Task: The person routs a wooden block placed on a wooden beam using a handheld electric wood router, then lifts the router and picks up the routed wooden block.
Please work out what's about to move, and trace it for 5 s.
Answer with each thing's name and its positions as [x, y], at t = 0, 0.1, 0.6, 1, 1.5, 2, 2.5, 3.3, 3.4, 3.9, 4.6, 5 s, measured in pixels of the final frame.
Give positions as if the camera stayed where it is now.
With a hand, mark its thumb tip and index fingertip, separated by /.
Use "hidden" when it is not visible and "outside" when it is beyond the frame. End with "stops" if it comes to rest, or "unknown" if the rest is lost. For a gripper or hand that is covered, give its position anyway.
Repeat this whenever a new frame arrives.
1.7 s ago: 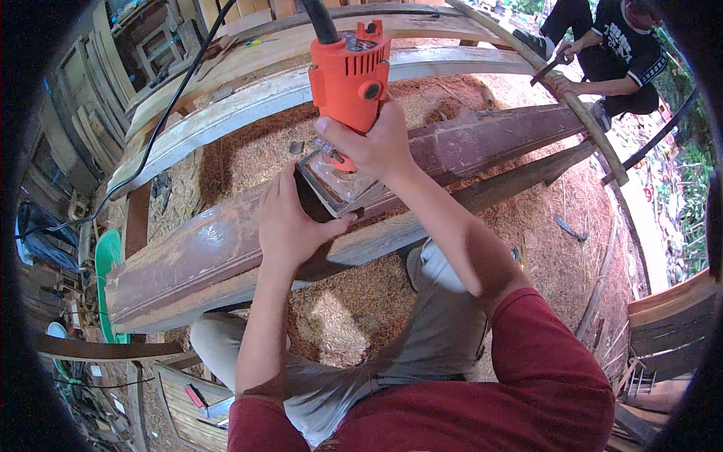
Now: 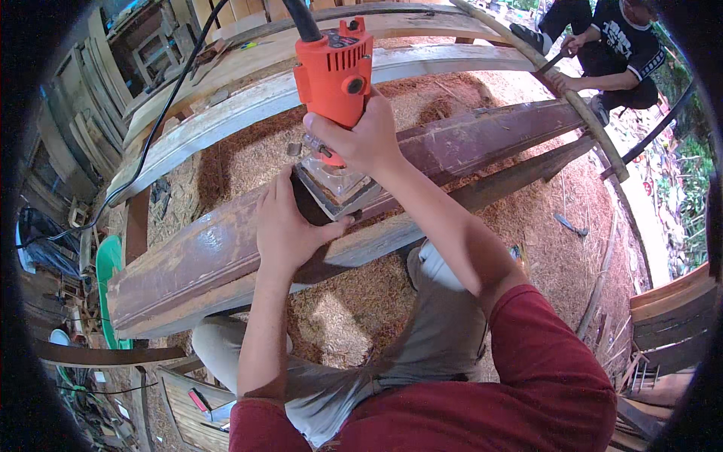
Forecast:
orange handheld wood router: [336, 104] [335, 104] [333, 101] [334, 99] [333, 96] [331, 96] [329, 94] [326, 94] [327, 95] [333, 101] [336, 111] [400, 91]
right hand: [307, 124]/[322, 93] [307, 124]/[322, 94] [307, 120]/[320, 94] [306, 119]/[321, 92] [303, 119]/[320, 89] [303, 117]/[318, 89] [301, 118]/[317, 84] [299, 116]/[314, 87] [300, 114]/[315, 86] [305, 121]/[319, 92] [307, 137]/[322, 95] [369, 91]/[371, 79]

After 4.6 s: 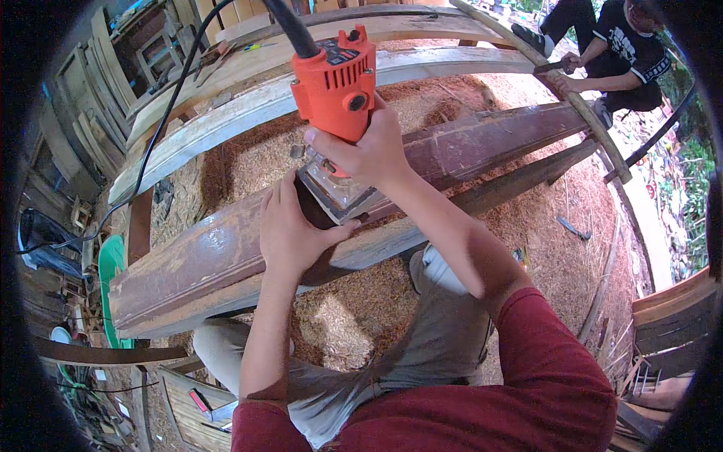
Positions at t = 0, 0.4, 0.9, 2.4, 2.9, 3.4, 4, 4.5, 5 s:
orange handheld wood router: [338, 115] [402, 95] [395, 102] [347, 120] [350, 121] [345, 118] stops
right hand: [309, 141]/[324, 99] [371, 95]/[373, 83] [381, 91]/[377, 83] [316, 143]/[329, 111] [322, 144]/[331, 109] [318, 144]/[327, 108] [319, 145]/[326, 111] [314, 139]/[328, 101] [322, 145]/[324, 110]

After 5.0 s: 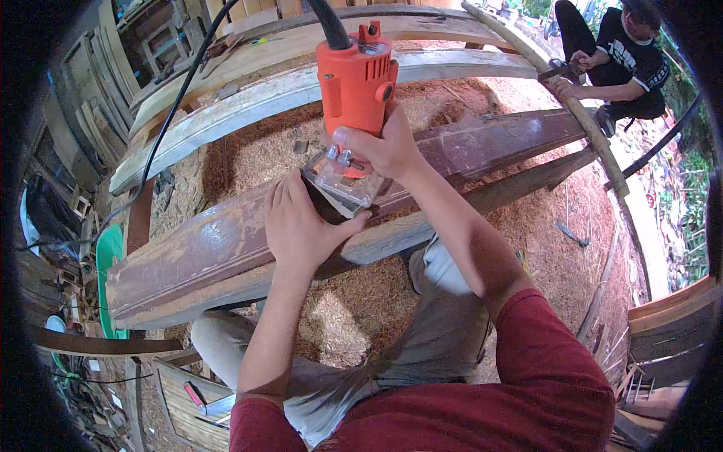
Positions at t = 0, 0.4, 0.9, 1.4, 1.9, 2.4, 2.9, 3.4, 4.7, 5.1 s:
right hand: [331, 139]/[334, 105] [330, 135]/[335, 102] [335, 138]/[334, 104] [332, 137]/[333, 104] [335, 138]/[335, 103] [332, 135]/[332, 105] [334, 132]/[336, 103] [333, 137]/[329, 106] [329, 134]/[327, 107] [327, 124]/[337, 100]

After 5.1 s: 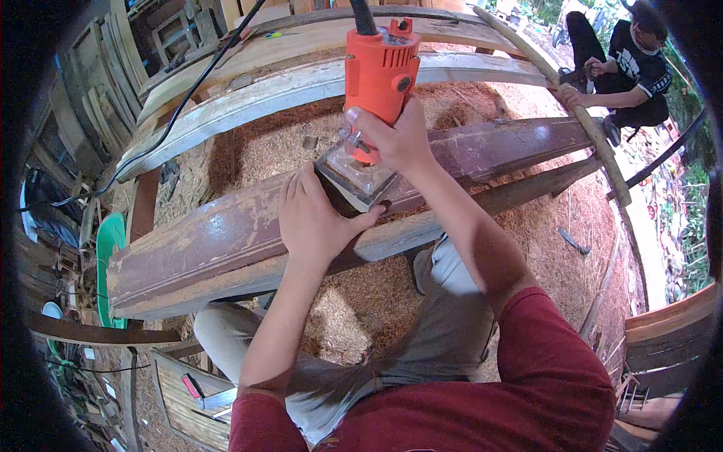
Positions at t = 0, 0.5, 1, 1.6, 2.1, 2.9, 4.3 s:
right hand: [349, 118]/[358, 95] [357, 129]/[350, 101] [343, 128]/[348, 96] [354, 130]/[349, 100] stops

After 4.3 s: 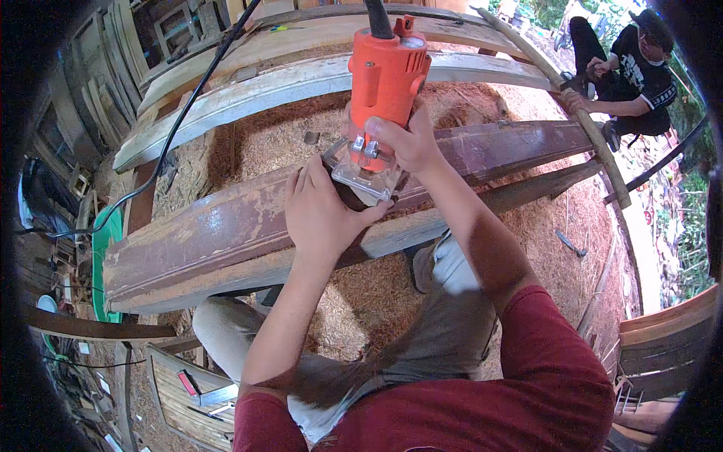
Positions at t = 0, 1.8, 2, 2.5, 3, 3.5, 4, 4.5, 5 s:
orange handheld wood router: [382, 108] [416, 102] [393, 110] [386, 108] stops
right hand: [361, 124]/[360, 97] [398, 98]/[398, 85] [363, 125]/[371, 97] [358, 127]/[365, 96] [350, 124]/[362, 96] [352, 126]/[361, 99] [345, 122]/[361, 94] [351, 115]/[372, 92] [347, 121]/[364, 95]

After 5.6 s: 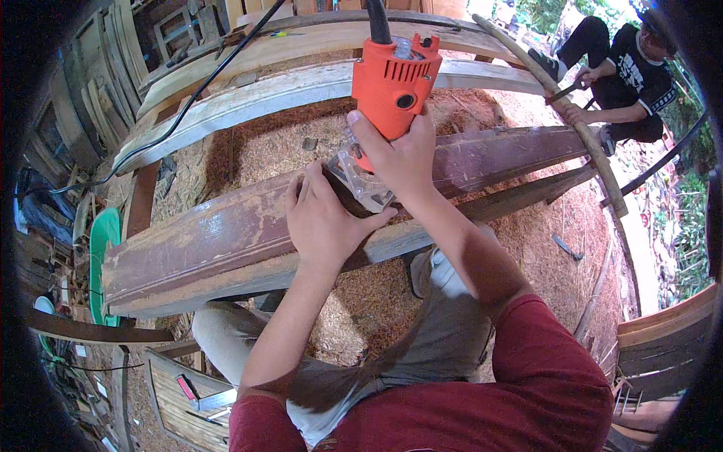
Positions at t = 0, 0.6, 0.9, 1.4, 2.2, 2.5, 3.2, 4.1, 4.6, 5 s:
orange handheld wood router: [387, 115] [379, 116] [383, 114] [383, 118] [408, 113] [451, 105] [396, 116] [379, 112] [380, 112] [387, 115]
left hand: [385, 213]/[318, 162] [385, 213]/[315, 159] [385, 213]/[313, 158] [389, 211]/[316, 156] [379, 214]/[317, 157] [375, 218]/[311, 146] [378, 220]/[311, 143] [363, 216]/[309, 144] stops
right hand: [351, 121]/[372, 97] [346, 132]/[361, 105] [347, 123]/[368, 100] [347, 129]/[364, 103] [382, 112]/[388, 100] [458, 93]/[446, 79] [368, 127]/[374, 103] [352, 129]/[358, 97] [348, 124]/[363, 99] [354, 128]/[368, 105]

